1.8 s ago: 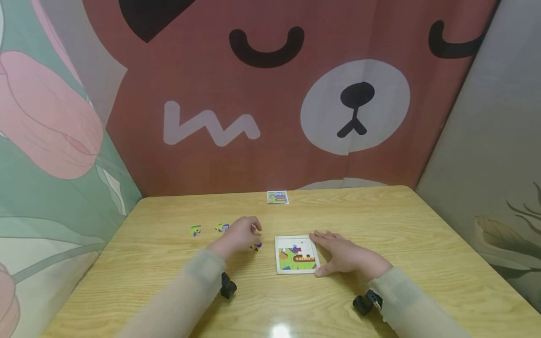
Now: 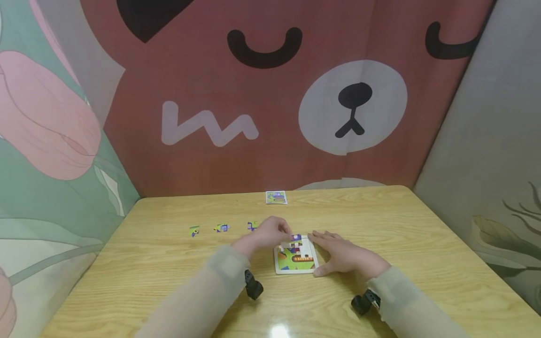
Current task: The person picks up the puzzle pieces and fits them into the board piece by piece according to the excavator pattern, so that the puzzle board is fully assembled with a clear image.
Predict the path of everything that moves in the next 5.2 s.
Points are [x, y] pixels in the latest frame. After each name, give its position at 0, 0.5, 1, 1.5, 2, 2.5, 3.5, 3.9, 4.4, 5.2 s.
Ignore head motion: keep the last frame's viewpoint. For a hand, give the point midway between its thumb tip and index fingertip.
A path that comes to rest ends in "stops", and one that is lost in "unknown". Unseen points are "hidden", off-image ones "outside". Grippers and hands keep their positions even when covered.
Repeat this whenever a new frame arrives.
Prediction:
purple and red puzzle piece: [296, 240] [306, 247] stops
green puzzle piece with excavator arm: [194, 231] [194, 231] [194, 231] [194, 231] [194, 231] [194, 231] [194, 230] [193, 230] [198, 232] [269, 234]
left hand: [294, 238] [308, 246] [306, 250] [308, 250] [305, 252] [292, 243] [195, 232] [194, 232] [197, 226] [269, 228]

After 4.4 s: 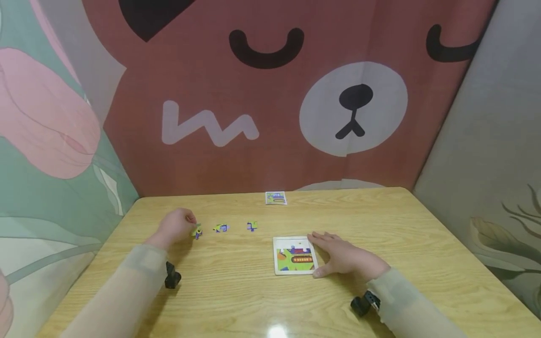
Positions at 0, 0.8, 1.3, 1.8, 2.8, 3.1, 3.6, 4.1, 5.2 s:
green puzzle piece with excavator arm: [197, 232] [268, 234] [282, 245] stops
puzzle piece with blue cab window: [221, 228] [221, 228] [221, 228] [221, 228] [221, 228] [221, 228] [222, 228] [225, 228] [288, 234]
left hand: [196, 226] [268, 228] [283, 237] [284, 242] [278, 235] [243, 220] [220, 229] [220, 229] [284, 230]

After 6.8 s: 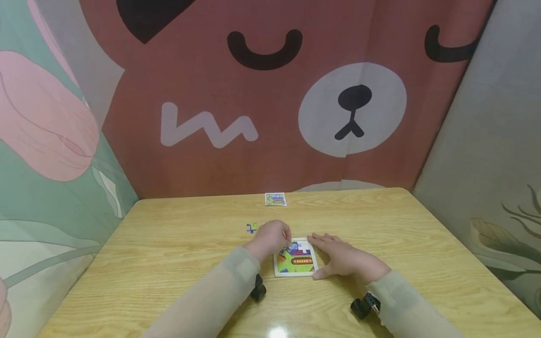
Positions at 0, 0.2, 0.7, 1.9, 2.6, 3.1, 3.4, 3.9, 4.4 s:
green and blue corner puzzle piece: [251, 227] [251, 227] hidden [272, 232] [303, 242] stops
left hand: [292, 244] [290, 240] [259, 224] [270, 226] [303, 237] [304, 241] [305, 244] [306, 246] [297, 245]

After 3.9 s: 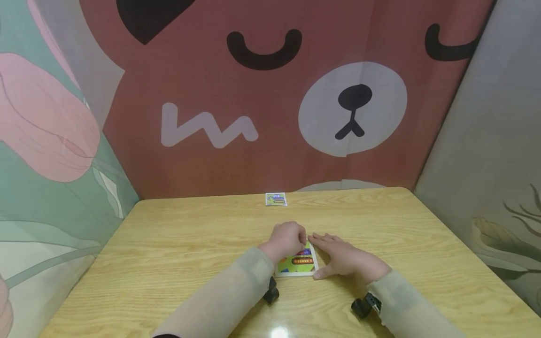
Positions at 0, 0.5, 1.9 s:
purple and red puzzle piece: [307, 253] [307, 253] [281, 239]
puzzle piece with blue cab window: [294, 246] [294, 246] [272, 233]
green and blue corner puzzle piece: [307, 245] [305, 245] [281, 233]
white-framed excavator puzzle board: [296, 257] [296, 257] [272, 243]
left hand: [307, 246] [297, 244] [259, 244]
right hand: [313, 256] [313, 257] [288, 243]

